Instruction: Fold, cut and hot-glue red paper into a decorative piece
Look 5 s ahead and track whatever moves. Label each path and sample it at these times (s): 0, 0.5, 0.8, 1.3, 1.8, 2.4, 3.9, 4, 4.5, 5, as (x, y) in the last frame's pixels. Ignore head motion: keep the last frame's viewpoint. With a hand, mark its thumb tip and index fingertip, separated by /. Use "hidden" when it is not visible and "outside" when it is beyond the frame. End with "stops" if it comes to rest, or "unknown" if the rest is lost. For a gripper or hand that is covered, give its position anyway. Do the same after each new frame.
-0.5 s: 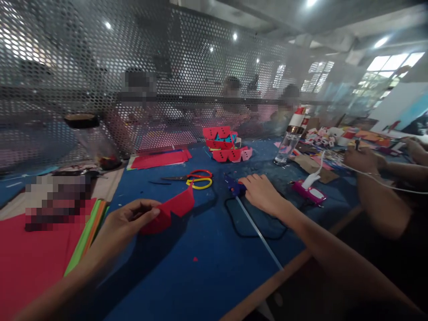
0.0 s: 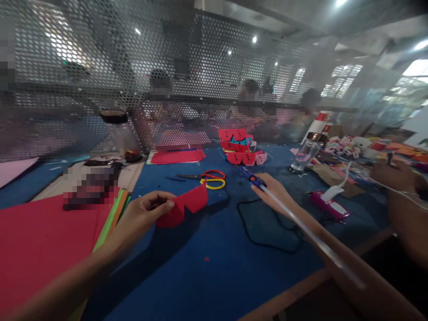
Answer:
blue hot glue gun: (255, 181) (222, 191) (220, 201) (217, 206) (217, 206) (218, 207) (218, 207) (218, 207) (218, 208) (219, 203)
right hand: (254, 186)/(250, 178) (214, 202)/(215, 200) (216, 210)/(222, 212) (215, 211)/(224, 215) (215, 212)/(224, 215) (217, 214)/(223, 214) (220, 214)/(224, 213) (221, 214)/(224, 213) (221, 213)/(227, 214) (216, 213)/(227, 215)

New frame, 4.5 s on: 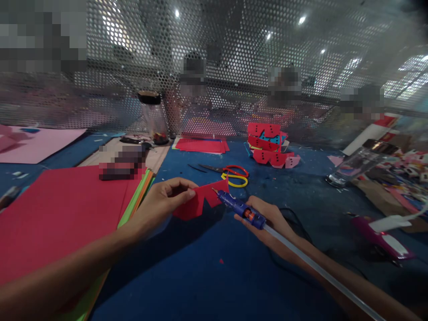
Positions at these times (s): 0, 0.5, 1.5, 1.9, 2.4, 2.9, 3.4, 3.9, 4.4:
notched red paper cutout: (203, 195) (202, 194) (147, 183) (151, 187) (154, 191) (156, 191) (157, 193) (161, 198) (170, 211)
blue hot glue gun: (242, 210) (245, 207) (230, 199) (224, 209) (221, 210) (219, 212) (221, 209) (228, 209) (223, 219)
left hand: (200, 191)/(198, 190) (198, 191)/(196, 190) (137, 187)/(133, 179) (139, 188)/(138, 184) (144, 191)/(143, 188) (144, 192)/(143, 189) (146, 193)/(145, 190) (153, 196)/(154, 194) (164, 205)/(165, 204)
right hand: (242, 216)/(249, 218) (239, 215)/(251, 220) (222, 211)/(227, 214) (218, 223)/(229, 228) (217, 224)/(230, 227) (216, 223)/(229, 226) (216, 222)/(227, 224) (218, 222)/(224, 221) (217, 230)/(219, 225)

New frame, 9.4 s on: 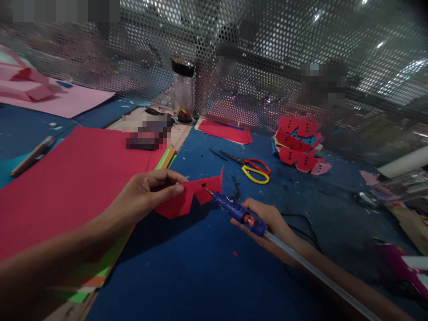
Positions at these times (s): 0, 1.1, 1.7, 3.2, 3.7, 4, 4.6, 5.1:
notched red paper cutout: (191, 193) (191, 192) (190, 189) (177, 169) (178, 170) (182, 175) (190, 187) (190, 188)
blue hot glue gun: (241, 214) (241, 214) (246, 209) (233, 207) (235, 206) (240, 208) stops
left hand: (188, 186)/(186, 184) (189, 185)/(187, 184) (185, 182)/(184, 181) (170, 167)/(167, 163) (172, 167)/(169, 164) (175, 172)/(174, 170) (184, 181)/(184, 181) (186, 181)/(185, 182)
right hand: (244, 225)/(240, 218) (243, 225)/(242, 219) (235, 218)/(241, 216) (229, 219)/(242, 223) stops

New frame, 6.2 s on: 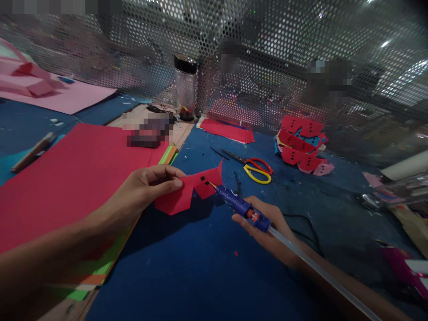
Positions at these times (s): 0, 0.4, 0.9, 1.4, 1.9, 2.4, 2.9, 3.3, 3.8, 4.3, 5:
notched red paper cutout: (191, 186) (192, 186) (192, 187) (193, 188) (193, 188) (192, 188) (195, 190) (195, 191) (194, 190) (203, 193) (213, 199)
blue hot glue gun: (245, 209) (243, 210) (243, 210) (242, 213) (242, 213) (244, 211) (242, 213) (240, 212) (246, 211) (268, 183) (266, 181)
left hand: (187, 181)/(186, 180) (187, 180)/(186, 180) (188, 182)/(186, 181) (188, 182)/(187, 182) (189, 183)/(187, 182) (188, 182)/(186, 180) (189, 184)/(188, 183) (190, 186)/(189, 184) (189, 185)/(187, 183) (200, 186)/(199, 182) (217, 195)/(212, 194)
right hand: (234, 217)/(238, 215) (234, 218)/(238, 215) (234, 218)/(238, 216) (233, 222)/(236, 217) (234, 222)/(237, 218) (235, 219)/(240, 218) (232, 221)/(236, 218) (231, 221)/(236, 218) (234, 220)/(238, 216) (247, 193)/(245, 194) (243, 194)/(245, 190)

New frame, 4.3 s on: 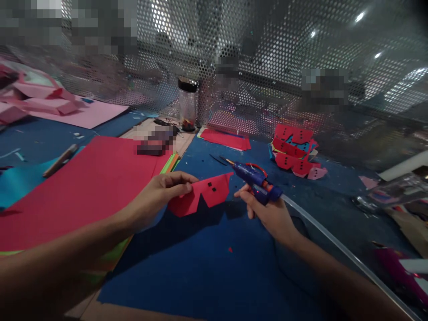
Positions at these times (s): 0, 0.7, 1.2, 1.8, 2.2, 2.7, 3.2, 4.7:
notched red paper cutout: (200, 193) (210, 199) (210, 203) stops
left hand: (197, 186)/(197, 184) (212, 195)/(209, 195) (217, 202)/(211, 203) (216, 201)/(211, 204) (216, 202)/(209, 205) (215, 201)/(209, 204) stops
right hand: (239, 192)/(239, 194) (236, 193)/(238, 191) (234, 196)/(236, 193) stops

